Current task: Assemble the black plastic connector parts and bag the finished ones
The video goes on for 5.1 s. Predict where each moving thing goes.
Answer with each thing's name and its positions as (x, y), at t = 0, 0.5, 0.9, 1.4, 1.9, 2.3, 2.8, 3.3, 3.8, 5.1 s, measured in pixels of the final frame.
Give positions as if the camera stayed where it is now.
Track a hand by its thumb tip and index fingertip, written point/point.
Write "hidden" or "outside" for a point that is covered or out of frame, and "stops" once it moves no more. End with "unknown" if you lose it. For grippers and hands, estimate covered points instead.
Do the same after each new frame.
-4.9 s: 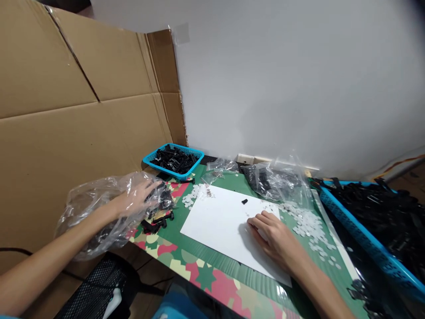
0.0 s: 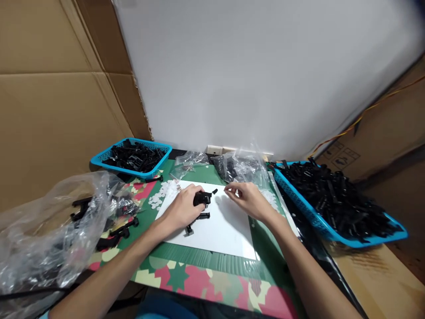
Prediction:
bunch of black plastic connector parts: (201, 206) (201, 204) (203, 203) (202, 202) (195, 212) stops
long black plastic connector: hidden hidden hidden hidden hidden (200, 184) (195, 186) (204, 197) (203, 197) (207, 191)
left hand: (200, 204)/(205, 198) (200, 205)/(207, 195) (200, 202)/(202, 200) (204, 207)/(198, 203) (201, 186)/(188, 195) (210, 188)/(210, 186) (199, 179)/(199, 179) (212, 200)/(213, 190) (212, 197)/(212, 188) (209, 194)/(215, 198)
right hand: (228, 192)/(225, 193) (240, 192)/(237, 193) (233, 199)/(233, 199) (232, 201)/(233, 203) (227, 199)/(226, 201) (227, 195)/(228, 198) (222, 198)/(222, 199) (216, 202)/(215, 202) (215, 201)/(211, 201) (219, 204)/(216, 205)

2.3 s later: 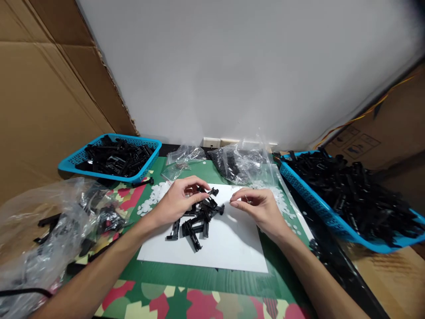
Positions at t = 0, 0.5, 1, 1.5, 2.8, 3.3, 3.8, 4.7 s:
long black plastic connector: (197, 189) (192, 192) (204, 207) (203, 207) (207, 199) (211, 204) stops
left hand: (211, 193)/(210, 190) (195, 184)/(196, 183) (215, 212)/(214, 196) (214, 209)/(212, 194) (210, 205)/(217, 207) (210, 206)/(212, 222) (211, 207)/(212, 222) (210, 209)/(209, 224)
right hand: (232, 201)/(232, 204) (226, 206)/(226, 206) (219, 213)/(217, 213) (218, 211)/(213, 211) (223, 214)/(219, 217) (222, 214)/(215, 214) (218, 218)/(213, 218) (219, 219)/(213, 220)

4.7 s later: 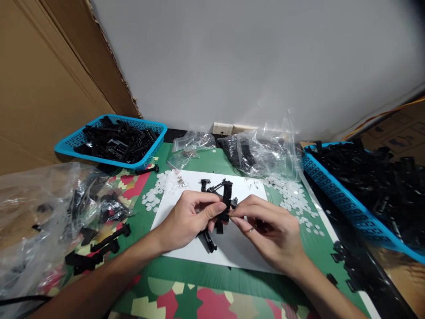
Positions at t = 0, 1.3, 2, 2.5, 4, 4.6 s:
long black plastic connector: (226, 200) (230, 209) (236, 217) (245, 217) (233, 221) (232, 220)
left hand: (227, 206)/(223, 222) (229, 208)/(229, 231) (235, 202)/(246, 200) (231, 217)/(236, 213) (231, 220)/(231, 224) (231, 221)/(232, 223)
right hand: (237, 218)/(230, 219) (239, 223)/(232, 204) (250, 218)/(246, 220) (252, 219)/(241, 214) (241, 203)/(239, 212) (244, 207)/(240, 214)

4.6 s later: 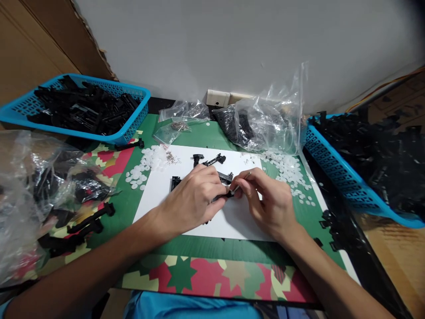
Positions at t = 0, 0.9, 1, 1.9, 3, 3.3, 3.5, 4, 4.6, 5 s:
long black plastic connector: (227, 195) (230, 193) (229, 194) (271, 154) hidden hidden hidden hidden hidden hidden
long black plastic connector: hidden hidden hidden hidden hidden hidden (213, 174) (220, 175) (231, 168) (232, 176)
left hand: (226, 195)/(226, 198) (221, 192)/(227, 196) (224, 194)/(230, 193) (214, 178)/(228, 173) (202, 185)/(213, 189) (201, 177)/(210, 178) (196, 165)/(202, 162) (207, 167)/(201, 162) (211, 174)/(210, 155) (209, 177)/(220, 169)
right hand: (240, 181)/(236, 188) (241, 187)/(236, 194) (250, 181)/(243, 189) (299, 160)/(293, 154) outside/(424, 143) (242, 185)/(231, 177) (220, 189)/(214, 168) (229, 187)/(229, 176) (249, 174)/(247, 167) (252, 181)/(256, 171)

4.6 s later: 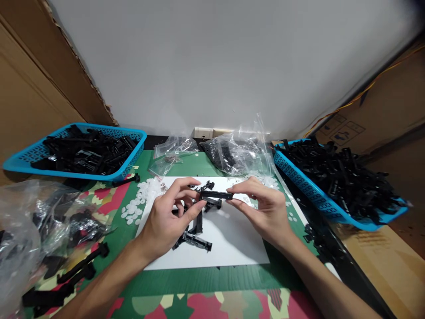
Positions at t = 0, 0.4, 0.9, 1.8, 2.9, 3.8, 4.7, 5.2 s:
long black plastic connector: (216, 195) (218, 202) (224, 210) (221, 221) (219, 209) stops
thin metal rod tool: hidden hidden hidden hidden hidden (242, 226) (251, 241) (256, 239)
left hand: (200, 202)/(198, 186) (199, 205)/(207, 197) (208, 218)/(215, 209) (211, 223)/(216, 218) (213, 221)/(212, 221) (210, 218)/(211, 220) (207, 222)/(210, 222) (205, 224)/(209, 223)
right hand: (231, 199)/(229, 194) (235, 205)/(234, 197) (243, 202)/(238, 195) (251, 191)/(250, 196) (242, 192)/(241, 197) (224, 222)/(215, 218) (222, 222)/(217, 223) (225, 224)/(221, 221)

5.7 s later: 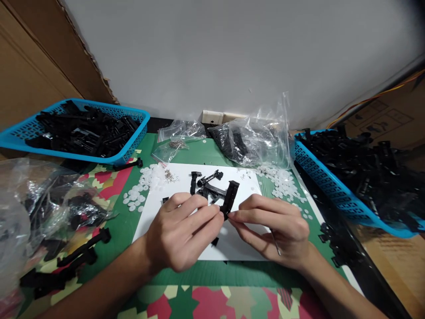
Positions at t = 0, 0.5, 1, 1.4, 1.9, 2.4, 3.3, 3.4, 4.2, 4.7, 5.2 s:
long black plastic connector: (229, 200) (231, 202) (231, 202) (232, 204) (231, 201) (234, 204) (228, 214) (228, 213) (230, 214) (228, 215) (232, 210)
thin metal rod tool: (276, 245) (277, 248) (277, 245) (273, 249) (262, 242) (262, 221) (245, 190) (244, 191) (244, 192) (243, 200) hidden
left hand: (219, 221)/(222, 218) (217, 229)/(221, 222) (215, 231)/(219, 224) (217, 232)/(219, 226) (215, 229)/(217, 223) (225, 217)/(224, 213) (221, 215)/(222, 216) (221, 214)/(220, 217) (219, 217)/(219, 220) (220, 215)/(220, 220) (220, 213)/(227, 210)
right hand: (240, 221)/(230, 223) (238, 225)/(230, 225) (238, 224)/(234, 228) (237, 225)/(233, 229) (237, 218)/(230, 224) (244, 209)/(236, 208) (235, 191)/(232, 210) (234, 194)/(232, 210) (233, 195)/(232, 213) (232, 203)/(231, 218) (258, 185)/(252, 200)

